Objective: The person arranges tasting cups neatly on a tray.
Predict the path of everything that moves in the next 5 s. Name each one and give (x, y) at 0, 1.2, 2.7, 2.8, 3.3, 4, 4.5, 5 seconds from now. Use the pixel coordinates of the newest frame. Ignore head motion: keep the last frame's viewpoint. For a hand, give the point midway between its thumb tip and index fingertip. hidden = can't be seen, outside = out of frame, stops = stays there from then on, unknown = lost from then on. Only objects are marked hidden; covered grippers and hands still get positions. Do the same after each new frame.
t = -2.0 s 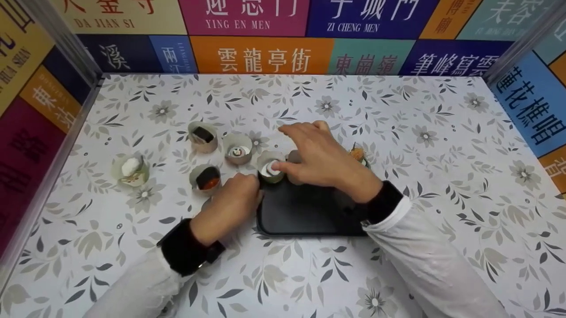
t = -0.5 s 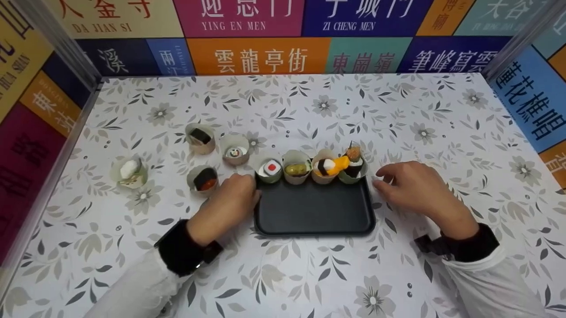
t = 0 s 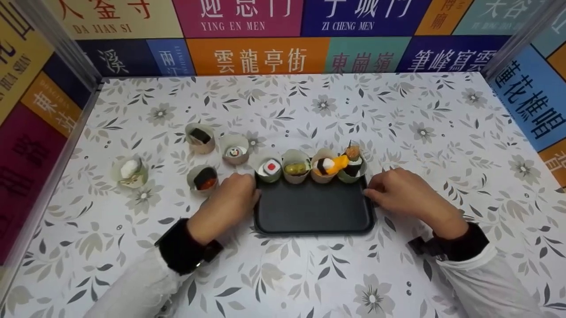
paper cup with red roe sushi: (203, 180) hidden (205, 179) (205, 179) (206, 177) (235, 177) (287, 185) (309, 189)
left hand: (260, 192) (244, 175) (215, 178) (215, 178) (214, 176) (246, 174) (289, 183) (313, 187)

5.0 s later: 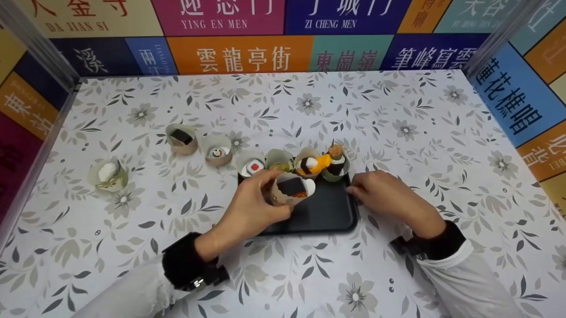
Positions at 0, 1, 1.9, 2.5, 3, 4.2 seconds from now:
paper cup with red roe sushi: (291, 189) (332, 198) (341, 204) stops
left hand: (296, 187) (337, 198) (339, 206) (342, 203) (335, 197) (218, 185)

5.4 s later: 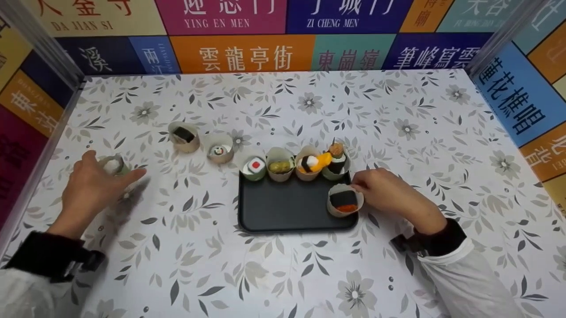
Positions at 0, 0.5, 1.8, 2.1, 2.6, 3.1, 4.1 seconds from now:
green cup with white sushi: (112, 169) (116, 169) (130, 161) (142, 164) (175, 170) (216, 173) (283, 186)
left hand: (122, 155) (126, 166) (142, 154) (154, 158) (186, 163) (229, 166) (293, 181)

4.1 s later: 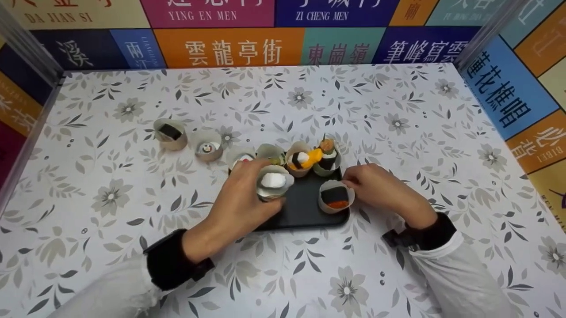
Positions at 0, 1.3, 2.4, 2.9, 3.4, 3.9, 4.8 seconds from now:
green cup with white sushi: (273, 184) (309, 195) (308, 199) stops
left hand: (283, 178) (314, 195) (311, 192) (293, 186) (236, 168) (196, 141) (176, 124)

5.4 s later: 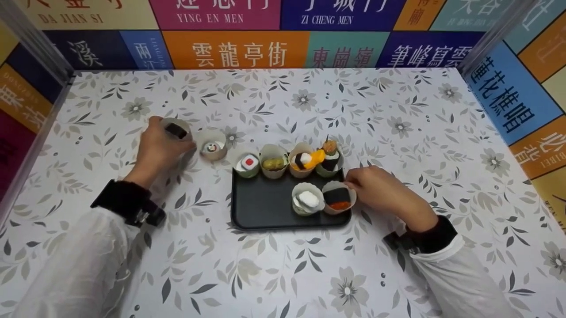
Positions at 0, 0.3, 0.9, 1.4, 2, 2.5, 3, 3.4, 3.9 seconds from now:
paper cup with seaweed-banded sushi: (176, 132) (177, 131) (176, 131) (176, 130) (187, 144) (223, 166) (260, 186) (276, 195) (276, 197)
left hand: (186, 128) (187, 129) (186, 130) (187, 132) (200, 144) (235, 165) (270, 185) (283, 193) (284, 195)

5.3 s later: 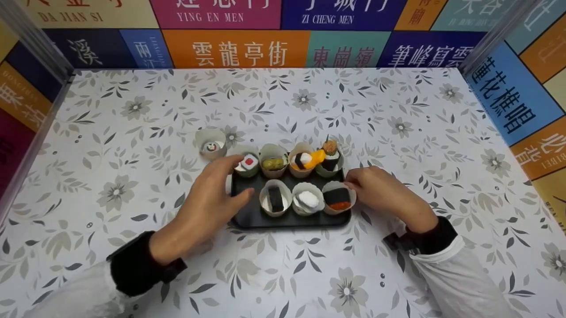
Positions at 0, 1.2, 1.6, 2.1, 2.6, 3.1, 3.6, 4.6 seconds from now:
paper cup with small multicolored-center sushi roll: (211, 144) (213, 144) (214, 142) (211, 137) (205, 147) (213, 169) (238, 192) hidden
left hand: (254, 170) (220, 137) (223, 140) (218, 137) (216, 143) (226, 165) (248, 189) unknown

